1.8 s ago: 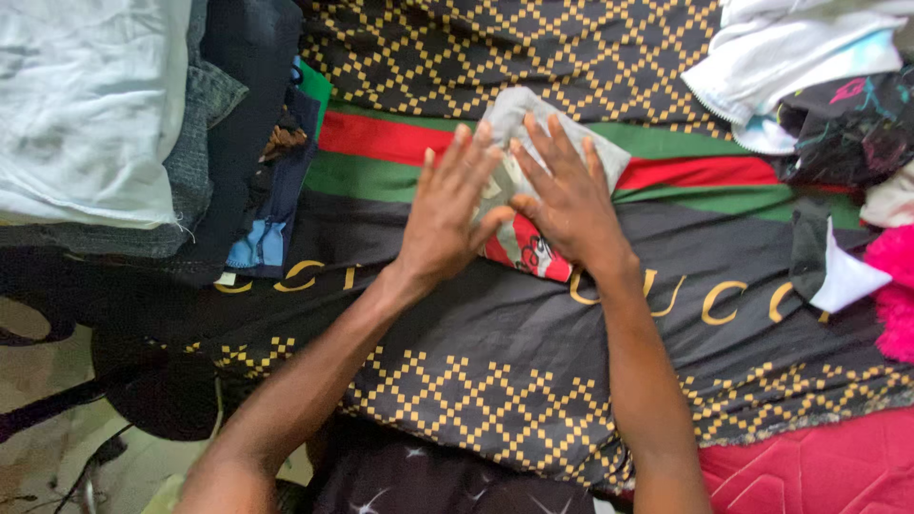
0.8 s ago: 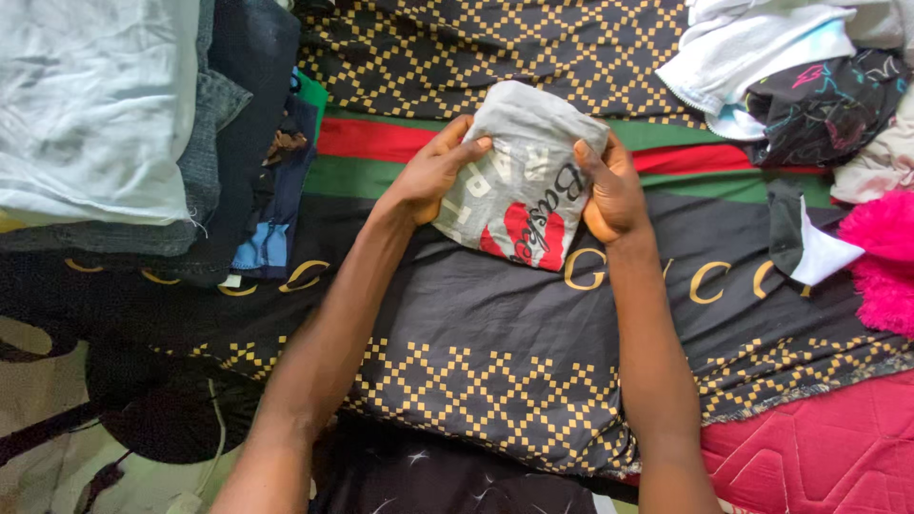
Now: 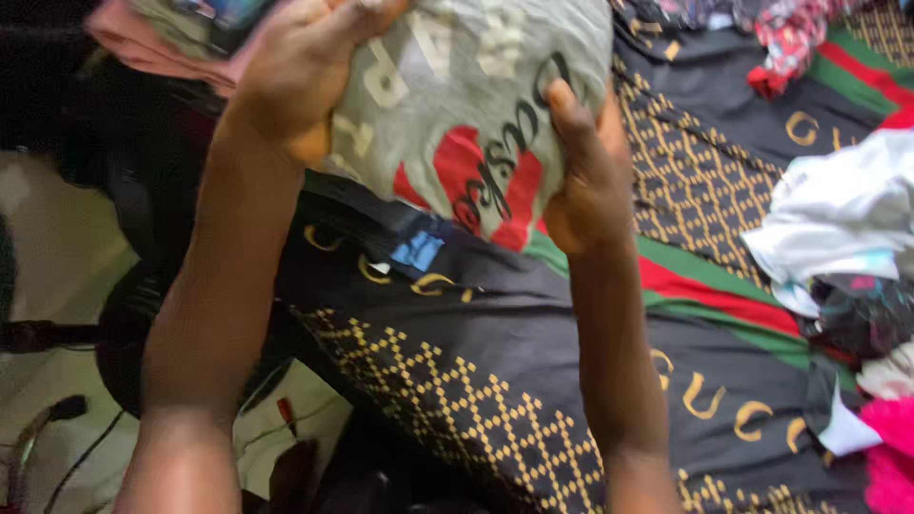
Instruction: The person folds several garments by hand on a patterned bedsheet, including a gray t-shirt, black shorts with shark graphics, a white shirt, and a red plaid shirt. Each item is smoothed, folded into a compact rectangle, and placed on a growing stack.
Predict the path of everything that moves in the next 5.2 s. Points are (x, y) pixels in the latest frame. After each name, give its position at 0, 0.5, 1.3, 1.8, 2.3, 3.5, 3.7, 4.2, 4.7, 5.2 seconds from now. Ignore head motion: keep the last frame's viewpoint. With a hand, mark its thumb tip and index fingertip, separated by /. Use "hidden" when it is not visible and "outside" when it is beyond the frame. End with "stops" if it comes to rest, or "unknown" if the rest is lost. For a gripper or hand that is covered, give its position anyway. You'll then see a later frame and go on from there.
gray printed t-shirt: (464, 100) (385, 16) (415, 46) (428, 56) (419, 63) stops
black shark-print shorts: (857, 314) (857, 314) (857, 314) (857, 314) (857, 314) (857, 314) (857, 314) outside (821, 259) (733, 227)
white zip top with pale blue patches: (835, 214) (835, 214) (835, 214) (835, 214) (835, 214) outside outside outside stops
left hand: outside outside (419, 32)/outside (418, 36)/outside (568, 251)/(614, 145) (703, 224)/(700, 213) (704, 225)/(699, 217) (704, 231)/(697, 220) (688, 226)/(697, 217) (688, 220)/(699, 173)
right hand: (564, 101)/(561, 54) (450, 6)/outside (378, 80)/outside (386, 81)/outside (646, 155)/(640, 98) (787, 230)/(877, 238) (797, 242)/(841, 247) (805, 333)/(868, 328) (877, 318)/(869, 302) (766, 256)/(797, 237)

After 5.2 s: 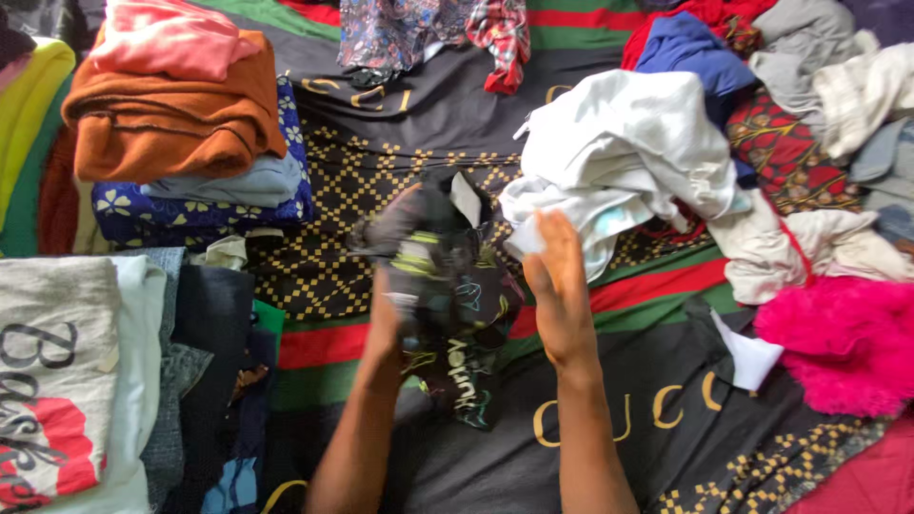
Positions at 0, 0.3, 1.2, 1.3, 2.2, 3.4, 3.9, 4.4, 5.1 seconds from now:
black shark-print shorts: (446, 293) (487, 310) (448, 281) (456, 295) (440, 339) (455, 340) (436, 316) (465, 296) (497, 463)
left hand: (448, 265)/(432, 215) (462, 266)/(447, 216) (393, 240)/(391, 216) (411, 259)/(400, 240) (365, 289)/(352, 270) (447, 316)/(425, 303) (351, 295)/(356, 271) (398, 298)/(403, 279) (374, 318)/(327, 268)
right hand: (523, 259)/(548, 213) (537, 270)/(527, 252) (556, 249)/(558, 225) (519, 257)/(518, 240) (520, 281)/(523, 246) (468, 311)/(462, 247) (541, 310)/(513, 261) (593, 287)/(620, 236) (740, 453)/(774, 390)

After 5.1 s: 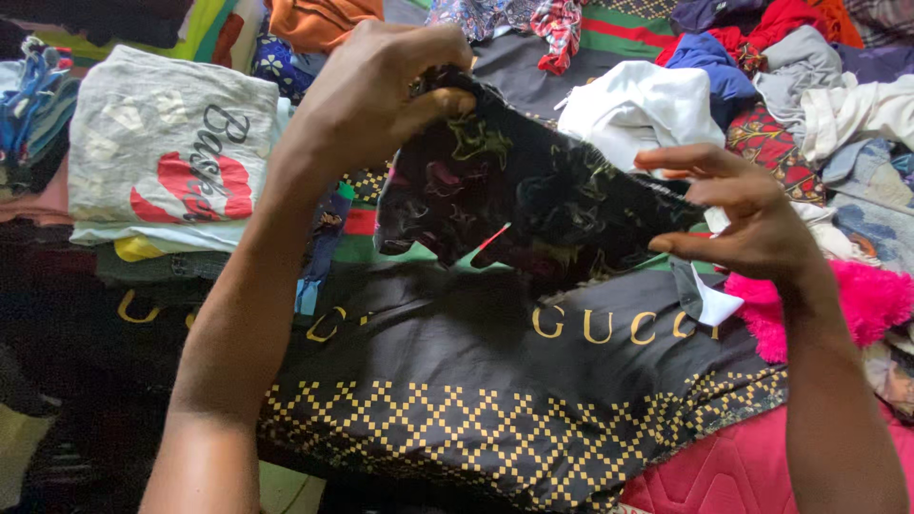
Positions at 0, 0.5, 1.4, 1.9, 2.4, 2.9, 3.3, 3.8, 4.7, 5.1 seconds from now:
black shark-print shorts: (521, 186) (546, 216) (477, 254) (482, 264) (477, 266) (475, 269) (473, 267) (470, 270) (474, 257) (472, 275)
left hand: (463, 106)/(446, 70) (468, 120)/(478, 89) (443, 194)/(438, 154) (458, 228)/(452, 186) (452, 352)/(460, 294) (434, 376)/(458, 344) (378, 284)/(366, 278) (361, 302)/(349, 290) (530, 371)/(539, 361) (547, 288)/(548, 285)
right hand: (674, 247)/(700, 211) (720, 253)/(743, 231) (532, 229)/(563, 187) (537, 236)/(565, 201) (518, 365)/(528, 313) (524, 373)/(526, 310) (439, 202)/(452, 167) (412, 187)/(436, 162) (537, 208)/(555, 200) (556, 298)/(583, 277)

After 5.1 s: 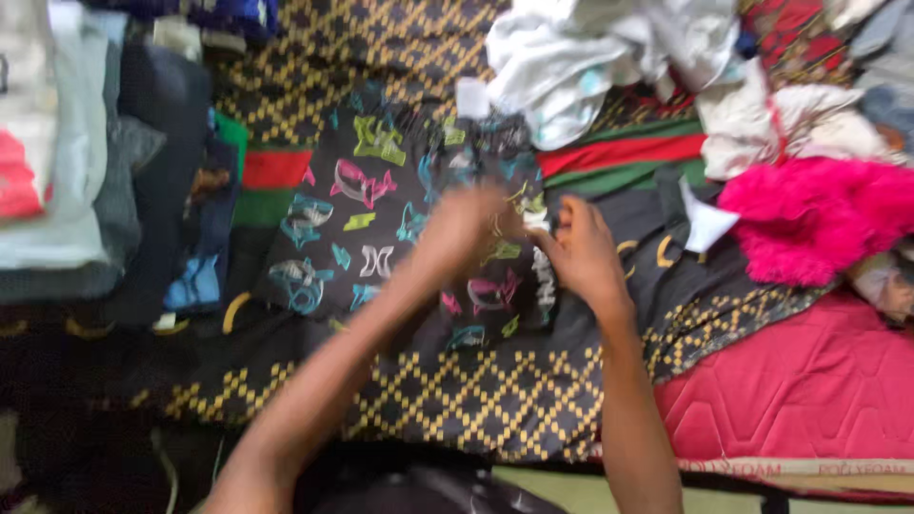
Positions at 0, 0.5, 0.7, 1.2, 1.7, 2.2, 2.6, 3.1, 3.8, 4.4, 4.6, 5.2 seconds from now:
black shark-print shorts: (417, 214) (434, 189) (434, 185) (445, 190) (449, 197) (343, 186) (325, 180) (340, 189) (364, 187) (338, 186) (377, 188) (368, 176)
left hand: (516, 227)/(517, 222) (548, 95)/(539, 79) (545, 97)/(539, 74) (537, 129)/(549, 78) (507, 81)/(530, 68) (301, 50)/(309, 34) (289, 68)/(253, 32) (311, 102)/(281, 52) (343, 157)/(303, 79) (387, 353)/(384, 277) (355, 271)/(332, 205) (312, 150)/(269, 110)
right hand: (528, 228)/(563, 196) (545, 283)/(549, 284) (545, 281)/(555, 294) (553, 289)/(557, 265) (548, 288)/(558, 285) (255, 314)/(272, 297) (255, 338)/(248, 291) (341, 246)/(354, 180) (398, 109)/(432, 46) (342, 148)/(330, 89) (334, 154)/(325, 90) (424, 89)/(468, 52)

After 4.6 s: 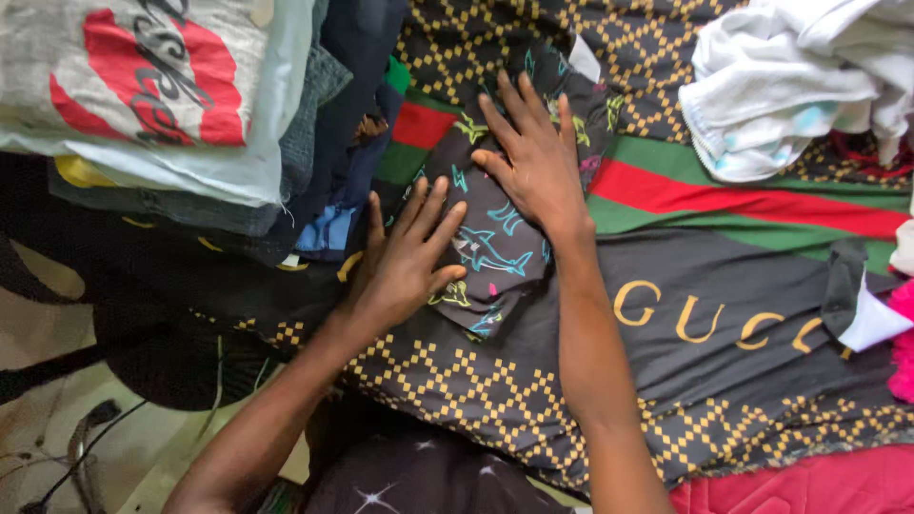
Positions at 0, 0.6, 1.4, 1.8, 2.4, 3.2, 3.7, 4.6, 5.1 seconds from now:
black shark-print shorts: (507, 200) (498, 182) (507, 168) (515, 154) (487, 226) (482, 224) (485, 241) (494, 226) (497, 222)
left hand: (464, 276)/(461, 207) (458, 149)/(428, 99) (551, 57)/(546, 24) (560, 49)/(533, 33) (422, 252)/(439, 240) (494, 278)/(490, 211) (448, 250)/(430, 223) (455, 238)/(425, 191) (440, 247)/(455, 217)
right hand: (473, 155)/(485, 89) (578, 106)/(634, 76) (591, 94)/(628, 60) (602, 79)/(647, 25) (489, 314)/(494, 281) (494, 264)/(542, 204) (516, 283)/(542, 246) (493, 297)/(532, 255) (510, 304)/(523, 256)

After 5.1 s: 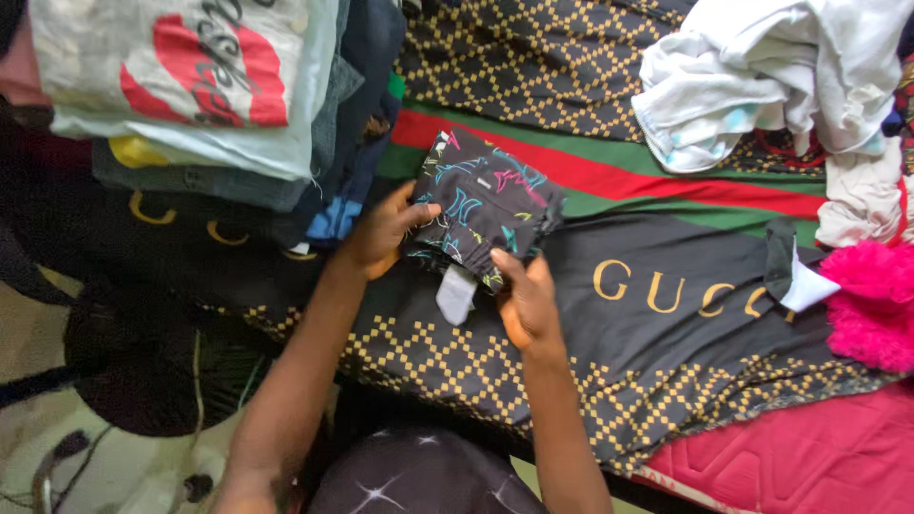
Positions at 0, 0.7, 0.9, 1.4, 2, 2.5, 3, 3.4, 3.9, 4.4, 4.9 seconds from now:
black shark-print shorts: (483, 204) outside outside outside outside outside hidden hidden hidden hidden hidden
white zip top with pale blue patches: (764, 79) (764, 79) (764, 79) (764, 79) (764, 79) (779, 42) (804, 20) outside stops
crumpled cream garment: (863, 197) (863, 197) (863, 197) (863, 197) (863, 197) (863, 197) (863, 197) (863, 197) (863, 197) (863, 197) outside
left hand: (436, 216)/(447, 195) outside outside (96, 23)/outside (464, 208)/(468, 105) (664, 91)/(655, 41) (609, 21)/(621, 8) (597, 108)/(615, 32) (646, 199)/(677, 160) (671, 165)/(683, 145) (690, 154)/(699, 136)
right hand: (499, 260)/(508, 226) outside outside (178, 105)/outside (483, 95)/(500, 16) (629, 129)/(693, 106) (705, 123)/(699, 105) (655, 127)/(667, 119) (725, 154)/(752, 169) (694, 157)/(729, 164) (861, 212)/(848, 214)

